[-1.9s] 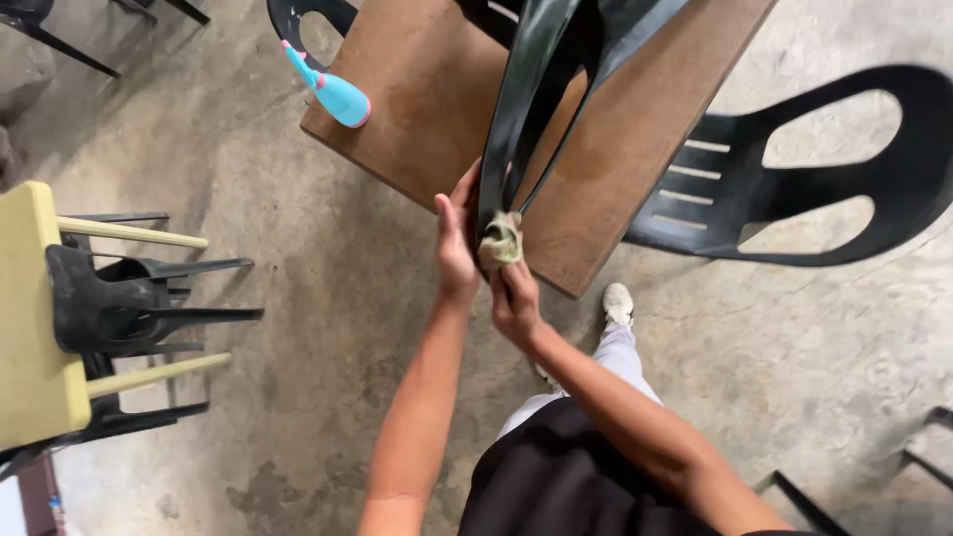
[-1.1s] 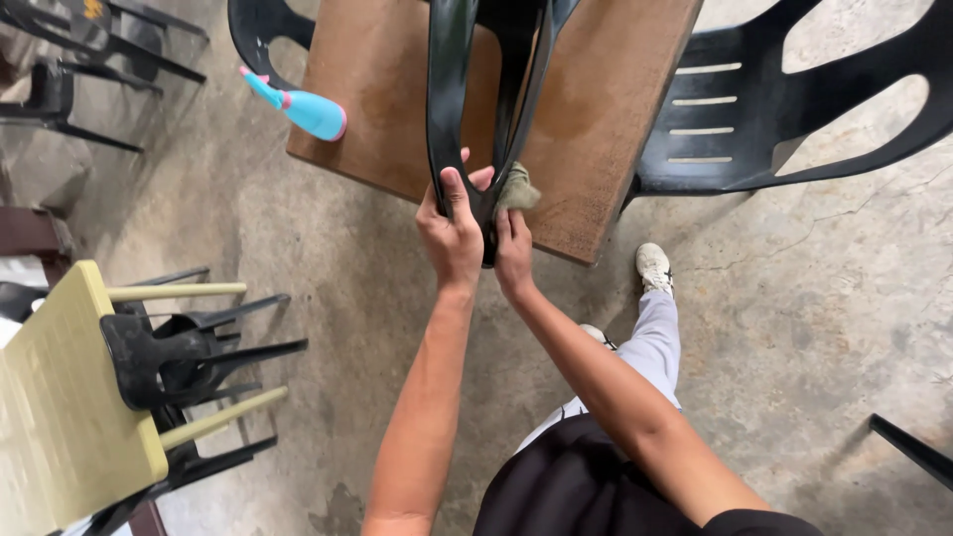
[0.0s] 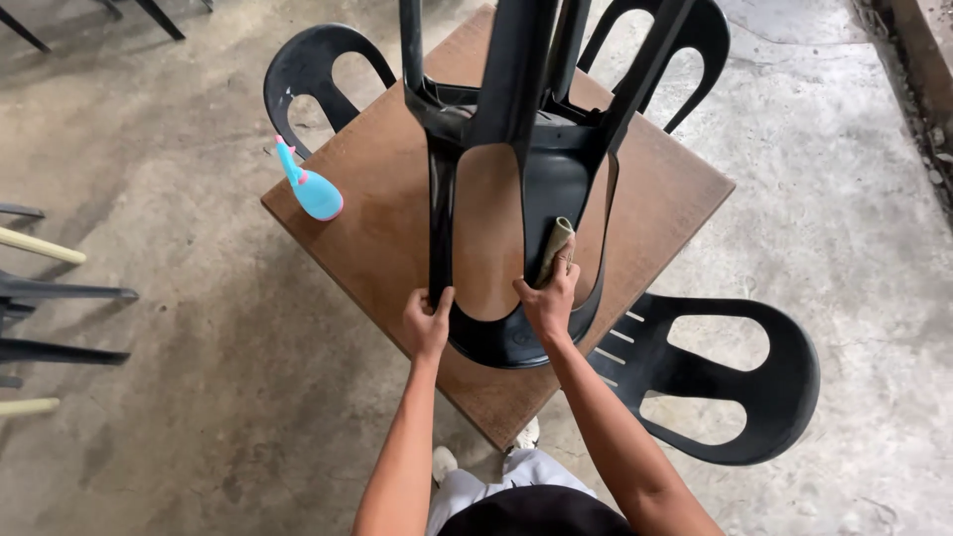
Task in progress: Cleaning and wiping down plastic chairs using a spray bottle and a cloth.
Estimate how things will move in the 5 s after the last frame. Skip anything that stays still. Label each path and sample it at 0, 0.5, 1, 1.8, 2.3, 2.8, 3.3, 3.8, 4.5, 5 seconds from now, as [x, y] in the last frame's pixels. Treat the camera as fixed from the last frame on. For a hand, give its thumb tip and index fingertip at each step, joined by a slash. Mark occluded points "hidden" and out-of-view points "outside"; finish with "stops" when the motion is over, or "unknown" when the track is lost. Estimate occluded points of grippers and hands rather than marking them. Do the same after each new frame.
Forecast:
black plastic chair: [521, 141] [513, 137] [493, 147] [464, 105] [452, 110] [446, 99] [436, 72] [423, 54] [427, 68] [402, 58]
olive green cloth: [558, 246] [554, 243] [501, 180] outside [442, 51] [445, 106] outside [450, 130] [474, 108] [495, 194]
left hand: [450, 289]/[439, 298] [478, 287]/[458, 294] [487, 220]/[500, 241] outside/[463, 3] [429, 23]/[459, 21] [419, 28]/[449, 23] [394, 51]/[444, 60] [394, 60]/[392, 76] [412, 85]/[340, 51] [423, 87]/[413, 52]
right hand: [520, 279]/[578, 235] [517, 270]/[571, 231] [485, 194]/[516, 179] outside [445, 75]/[438, 52] [442, 125]/[439, 111] [415, 22]/outside [473, 135]/[461, 110] [478, 127]/[483, 101] [475, 205]/[501, 183]

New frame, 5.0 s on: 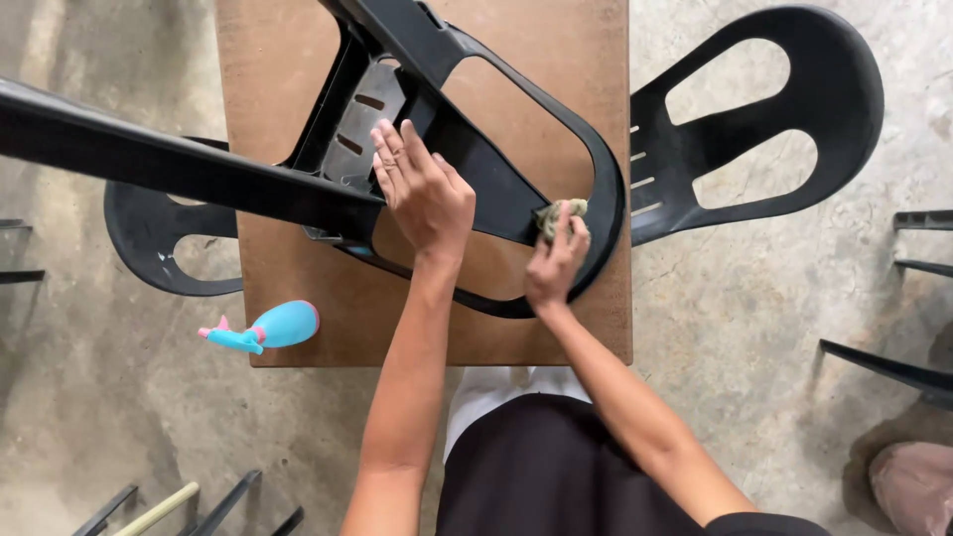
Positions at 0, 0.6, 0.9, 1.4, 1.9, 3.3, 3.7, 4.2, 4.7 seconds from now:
black plastic chair: [402, 141] [408, 135] [400, 141] [408, 149] [395, 142] [426, 110] [425, 92] [419, 99] [442, 94]
olive green cloth: [560, 219] [564, 232] [565, 207] [496, 128] [535, 167] outside outside outside [452, 66]
left hand: [436, 156]/[403, 123] [460, 158]/[420, 119] [452, 158]/[406, 122] [438, 161]/[412, 139] [424, 147]/[401, 126] [433, 76]/[359, 86] outside [362, 5]/outside outside
right hand: [542, 241]/[561, 204] [555, 256]/[569, 222] [561, 219]/[578, 197] [502, 128]/[493, 100] [543, 178]/[540, 152] outside outside outside [458, 82]/[443, 66]

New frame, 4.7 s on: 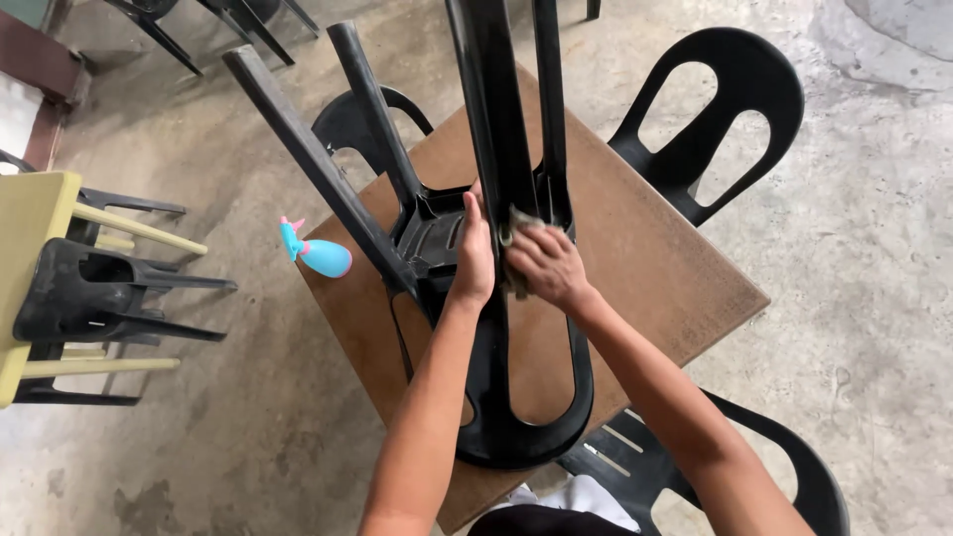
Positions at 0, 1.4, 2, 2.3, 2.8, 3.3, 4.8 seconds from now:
black plastic chair: [469, 268] [442, 285] [447, 260] [443, 259] [450, 259] [430, 338] [516, 329]
olive green cloth: [517, 246] [487, 307] [537, 279] [556, 224] [570, 302] [595, 456] [522, 477]
left hand: [466, 195]/[494, 164] [446, 230]/[469, 207] [458, 234]/[486, 230] [452, 237]/[464, 256] [438, 266]/[414, 236] [492, 403]/[448, 363] [475, 475]/[473, 459]
right hand: [516, 257]/[507, 242] [507, 296]/[499, 268] [525, 286]/[519, 279] [567, 215]/[569, 215] [563, 301]/[565, 297] [561, 456]/[565, 454] [552, 454]/[553, 453]

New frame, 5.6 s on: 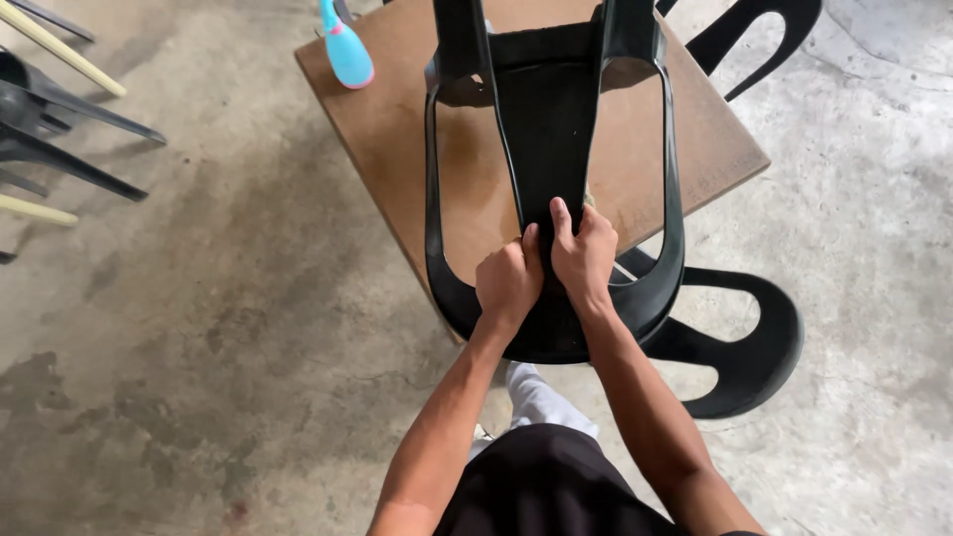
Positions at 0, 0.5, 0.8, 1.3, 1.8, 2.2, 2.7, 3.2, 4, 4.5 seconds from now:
black plastic chair: [543, 74] [359, 1] [181, 115] [194, 321] [263, 337] [301, 325] [329, 313] [345, 271] [287, 302] [287, 302]
black plastic chair: [700, 342] [700, 342] [700, 342] [700, 342] [700, 342] [700, 342] [700, 342] [700, 342] [700, 342] [552, 257]
left hand: [533, 229]/[532, 260] [415, 195]/[413, 236] [288, 266]/[307, 295] [245, 360]/[264, 383] [285, 355]/[296, 381] [291, 343]/[314, 342] [288, 370]/[310, 352] [313, 327]/[340, 312] [441, 321]/[453, 311] [576, 322]/[582, 342]
right hand: [558, 201]/[564, 218] [410, 153]/[434, 176] [270, 228]/[319, 243] [238, 341]/[273, 343] [215, 354]/[235, 340] [247, 348]/[260, 308] [260, 362]/[264, 318] [297, 327]/[290, 285] [436, 323]/[442, 317] [590, 301]/[600, 287]

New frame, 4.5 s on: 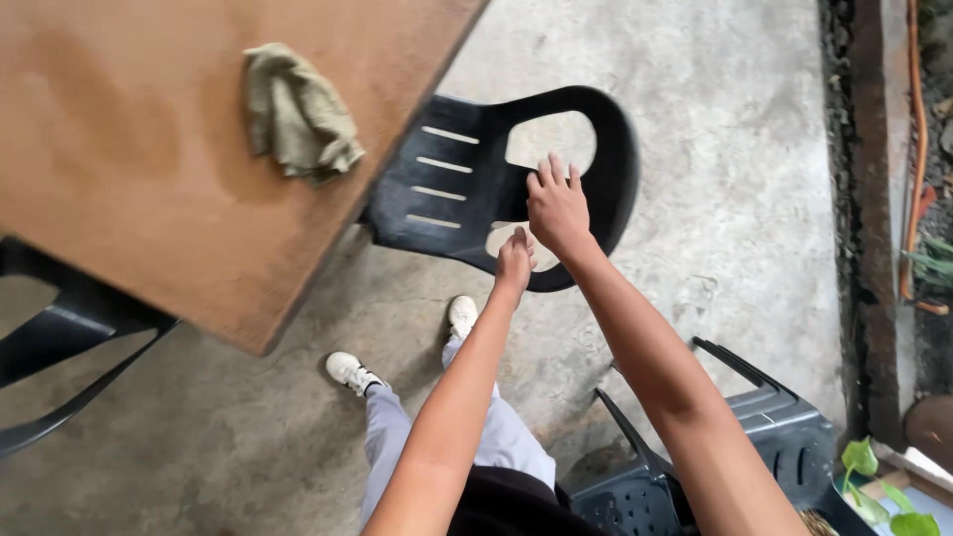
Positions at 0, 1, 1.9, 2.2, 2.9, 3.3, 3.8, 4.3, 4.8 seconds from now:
black plastic chair: [499, 182] [549, 158] outside outside [241, 73] [256, 85] [227, 166] [221, 209] [221, 209]
left hand: [520, 227]/[535, 242] [562, 226]/[549, 240] [530, 102]/[499, 141] [375, 176]/[370, 203] [307, 251]/[302, 269] [328, 244]/[315, 254] [272, 293]/[275, 292] outside outside
right hand: [534, 199]/[536, 177] [574, 229]/[596, 236] [547, 123]/[531, 128] [404, 183]/[397, 184] [329, 254]/[331, 255] [340, 241]/[374, 229] [263, 321]/[258, 287] [61, 317]/outside [121, 328]/[52, 271]

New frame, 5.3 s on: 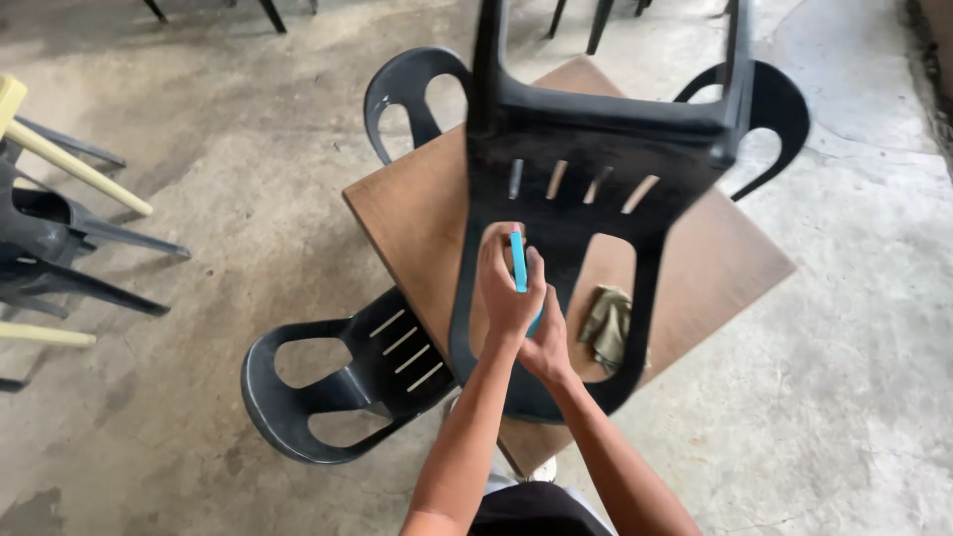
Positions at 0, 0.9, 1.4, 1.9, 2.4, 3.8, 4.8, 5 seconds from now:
olive green cloth: [608, 326] [608, 326] [608, 326] [608, 326] [608, 326] [581, 339] [626, 351] [619, 329]
blue and pink spray bottle: [526, 290] [580, 399] [551, 416] [583, 396] [534, 387] [397, 275] stops
left hand: [531, 248]/[518, 229] [583, 343]/[563, 339] [571, 354]/[554, 352] [616, 349]/[603, 343] [560, 342]/[538, 314] [575, 359]/[582, 337] [625, 330]/[630, 322] [622, 301]/[632, 287]
right hand: [497, 321]/[523, 287] [556, 414]/[574, 401] [527, 424]/[555, 414] [552, 402]/[585, 384] [507, 401]/[531, 376] [575, 354]/[580, 343] [674, 363]/[662, 351] [640, 330]/[626, 309]

